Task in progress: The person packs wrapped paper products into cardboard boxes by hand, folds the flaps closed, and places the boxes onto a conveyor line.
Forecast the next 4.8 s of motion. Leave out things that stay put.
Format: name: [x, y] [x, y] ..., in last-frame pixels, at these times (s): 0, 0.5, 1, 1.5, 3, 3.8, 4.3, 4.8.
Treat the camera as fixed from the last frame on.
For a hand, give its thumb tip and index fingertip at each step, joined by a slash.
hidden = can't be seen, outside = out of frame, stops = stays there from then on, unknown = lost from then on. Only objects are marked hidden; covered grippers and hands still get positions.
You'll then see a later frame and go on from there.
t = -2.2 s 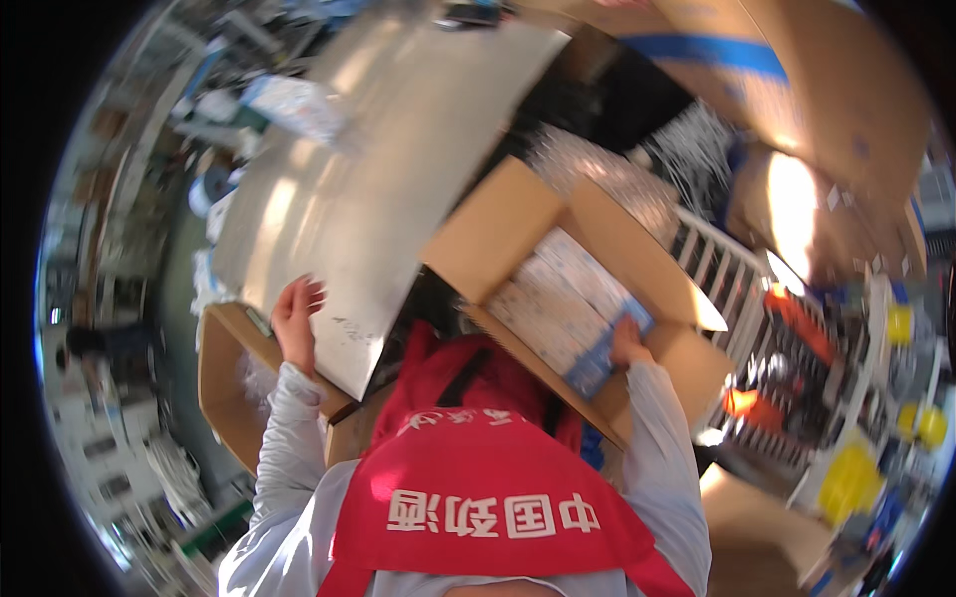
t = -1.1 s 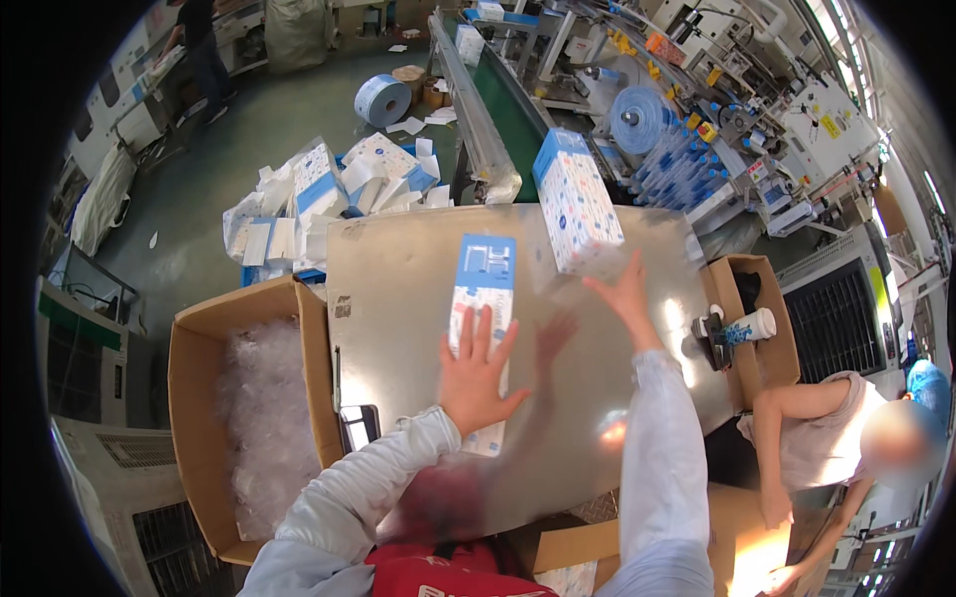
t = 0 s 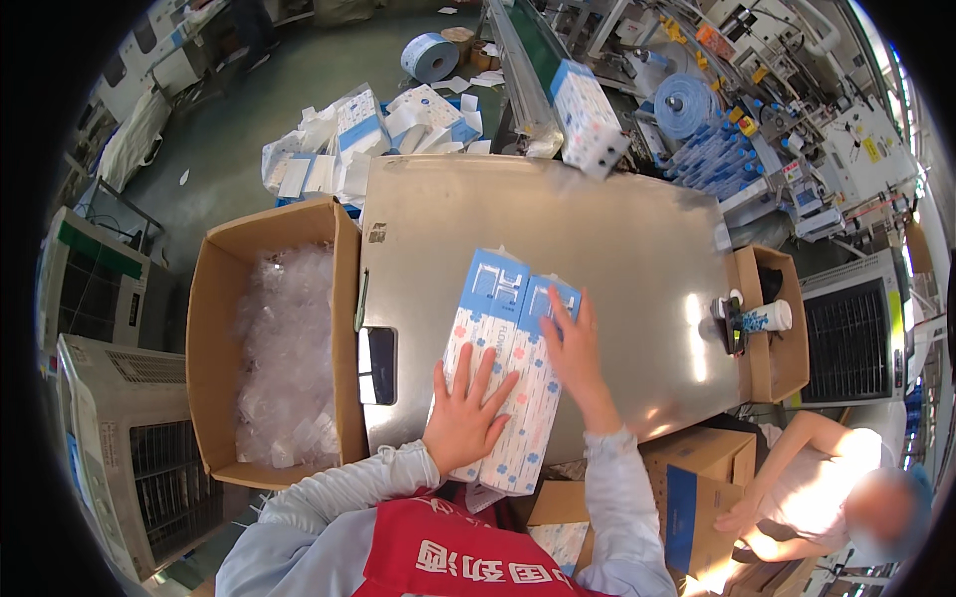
cardboard box: [556, 525] [556, 525] [556, 525] [556, 525] [556, 525] [607, 596] outside outside
blue and white tissue pack: [475, 355] [479, 358] [472, 366] [493, 353] [528, 568] [545, 568] hidden hidden
blue and white tissue pack: [530, 381] [528, 351] [576, 379] [610, 421] [574, 577] [577, 560] [577, 560] hidden
blue and white tissue pack: [589, 119] [622, 216] [590, 396] [627, 426] [594, 557] [603, 595] stops
left hand: [505, 417]/[514, 374] [509, 420]/[525, 382] [486, 374]/[460, 318] [475, 377]/[486, 347] [527, 564]/[531, 543] [537, 552]/[574, 542] [503, 556]/[531, 550] [576, 569]/[601, 531]
right hand: [546, 324]/[554, 293] [621, 257]/[658, 232] [584, 412]/[593, 397] [583, 448]/[588, 421] [553, 562]/[584, 563] outside outside outside

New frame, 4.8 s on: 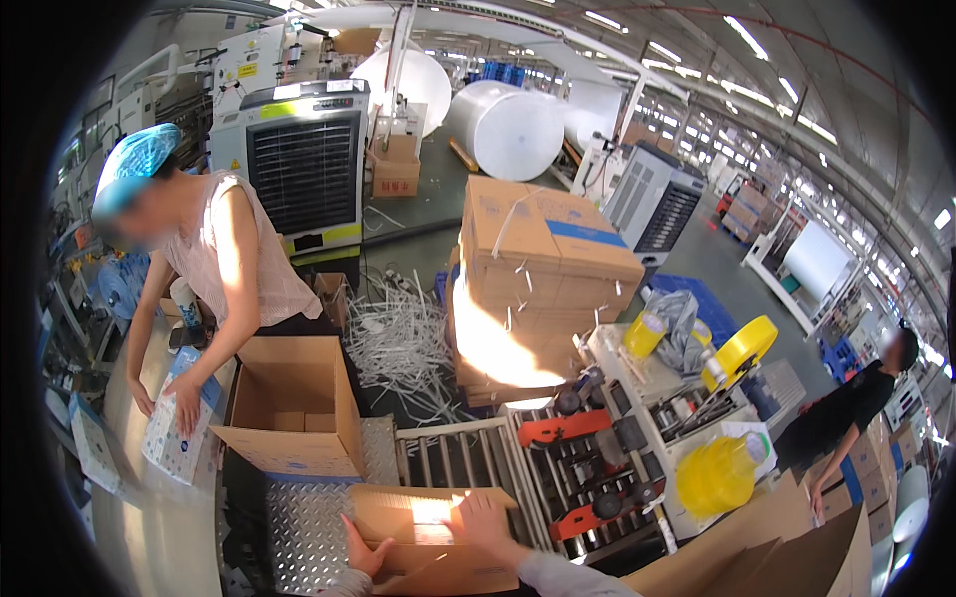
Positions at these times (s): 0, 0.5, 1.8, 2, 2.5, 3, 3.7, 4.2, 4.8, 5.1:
cardboard box: [430, 540] [470, 484] [575, 479] [575, 479] [575, 479] hidden hidden hidden hidden hidden
cardboard box: hidden hidden hidden hidden hidden hidden [334, 529] [389, 541] [389, 555] [329, 517]
left hand: [389, 542]/[342, 513] [396, 505]/[371, 497] [368, 562]/[372, 552] [349, 569]/[353, 556] [301, 574]/[302, 571] [343, 514]/[361, 511] [200, 478]/[183, 468] outside/[350, 570] [374, 584]/[362, 555] [248, 516]/[239, 487]
right hand: [446, 522]/[457, 493] [463, 506]/[479, 472] outside outside outside unknown

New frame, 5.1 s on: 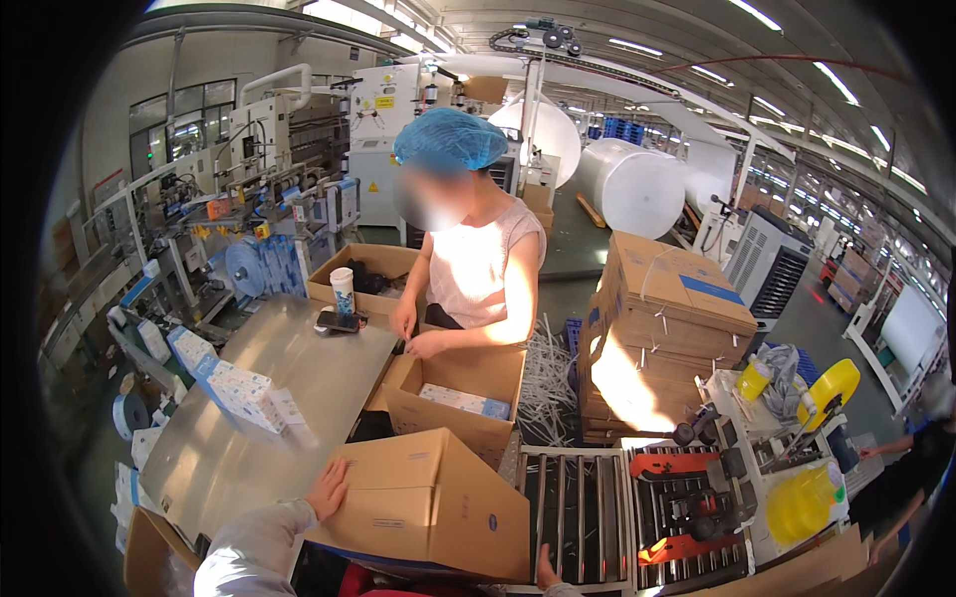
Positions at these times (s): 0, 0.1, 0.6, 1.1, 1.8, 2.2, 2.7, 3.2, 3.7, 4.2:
cardboard box: [426, 507] [410, 504] [474, 542] [471, 538] [386, 504] [375, 496] [410, 507] [418, 507] [369, 513] [369, 513]
blue and white tissue pack: hidden hidden hidden hidden hidden [157, 384] [157, 384] [157, 384] [161, 370] [192, 394]
left hand: [350, 491]/[346, 464] [330, 489]/[331, 471] [394, 523]/[403, 518] [393, 515]/[395, 502] [344, 538]/[321, 535] [334, 528]/[322, 531] [288, 577]/[289, 549] [300, 596]/[306, 572] [191, 409]/[168, 393] [204, 431]/[191, 414]
right hand: [540, 543]/[529, 547] [521, 547]/[520, 551] [375, 564]/[384, 568] [543, 555]/[581, 542] [465, 544]/[475, 541] [478, 546]/[485, 543] [478, 545]/[490, 540] [494, 546]/[498, 539] [508, 526]/[521, 517] [387, 507]/[396, 484]

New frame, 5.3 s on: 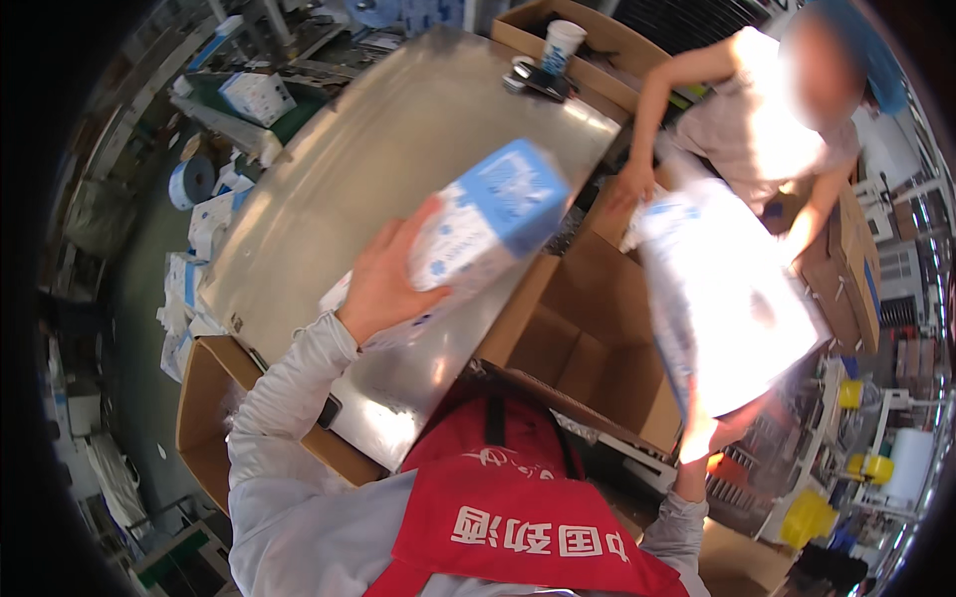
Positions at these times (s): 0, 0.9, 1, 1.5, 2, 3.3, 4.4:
blue and white tissue pack: [724, 296] [532, 412] [532, 412] [532, 412] [532, 412] [532, 412] hidden
blue and white tissue pack: [456, 242] [557, 389] [553, 385] [558, 390] [558, 390] [558, 390] hidden
blue and white tissue pack: [257, 99] [346, 122] [334, 123] [355, 270] [467, 297] [584, 355] hidden
blue and white tissue pack: hidden [195, 84] [195, 84] [195, 84] [195, 84] [195, 84] [295, 230]
blue and white tissue pack: hidden hidden hidden hidden hidden [282, 88] [305, 97]
left hand: [449, 291]/[439, 199] [444, 151]/[435, 115] [431, 147]/[425, 114] [370, 370]/[362, 375] [317, 457]/[308, 455] [562, 427]/[553, 411] [346, 267]/[310, 231]
right hand: [708, 378]/[772, 373] [549, 405]/[562, 376] [553, 407]/[565, 380] [510, 348]/[511, 298] [587, 359]/[601, 298] [569, 401]/[589, 382] [354, 143]/[368, 149]

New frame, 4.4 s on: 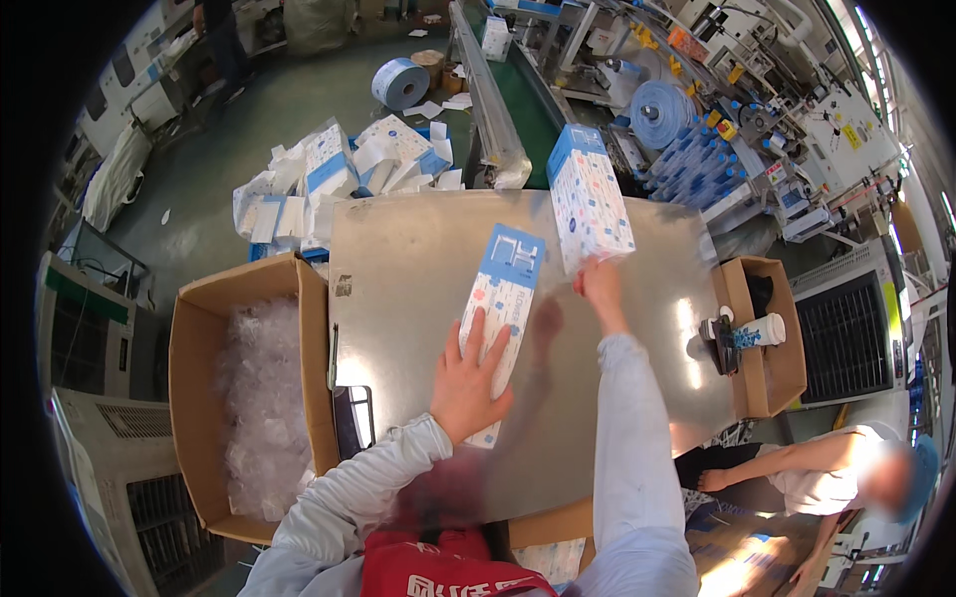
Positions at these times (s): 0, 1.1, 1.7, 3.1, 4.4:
cardboard box: [553, 540] [553, 540] [553, 540] [553, 540] [561, 587]
blue and white tissue pack: [494, 328] [431, 404] [439, 410] outside [517, 581]
blue and white tissue pack: [589, 201] [495, 428] [499, 430] outside [552, 571]
blue and white tissue pack: [494, 39] [494, 39] [551, 426] outside [584, 562]
left hand: [496, 386]/[497, 330] [479, 462]/[485, 422] [488, 466]/[482, 420] outside [543, 551]/[582, 536]
right hand: [568, 264]/[570, 275] [519, 356]/[547, 323] [543, 486]/[580, 446] outside outside

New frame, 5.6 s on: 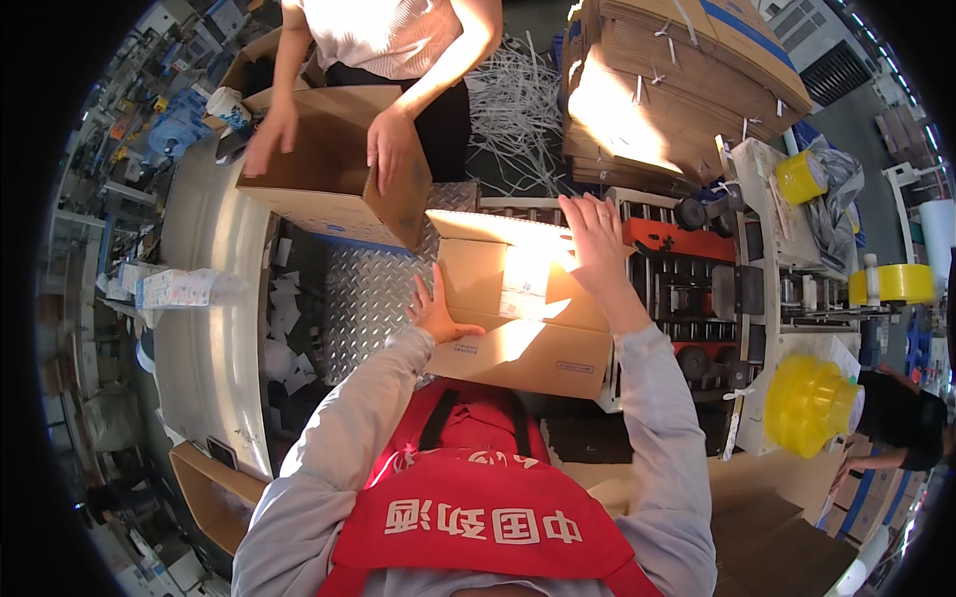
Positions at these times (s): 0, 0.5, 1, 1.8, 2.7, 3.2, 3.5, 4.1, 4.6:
cardboard box: [518, 306] [562, 285] [683, 291] [676, 366] hidden hidden hidden hidden hidden
cardboard box: hidden hidden hidden outside [303, 579] [364, 361] [373, 336] [441, 350] [421, 359]
left hand: [480, 332]/[431, 269] [470, 293]/[444, 275] [596, 288]/[584, 253] [383, 372]/[392, 360] [284, 297]/[297, 267] [230, 329]/[227, 325] [245, 324]/[232, 319] [400, 451]/[400, 415] [397, 380]/[376, 341]
right hand: [550, 265]/[564, 221] [565, 310]/[579, 269] [644, 297]/[673, 278] outside unknown

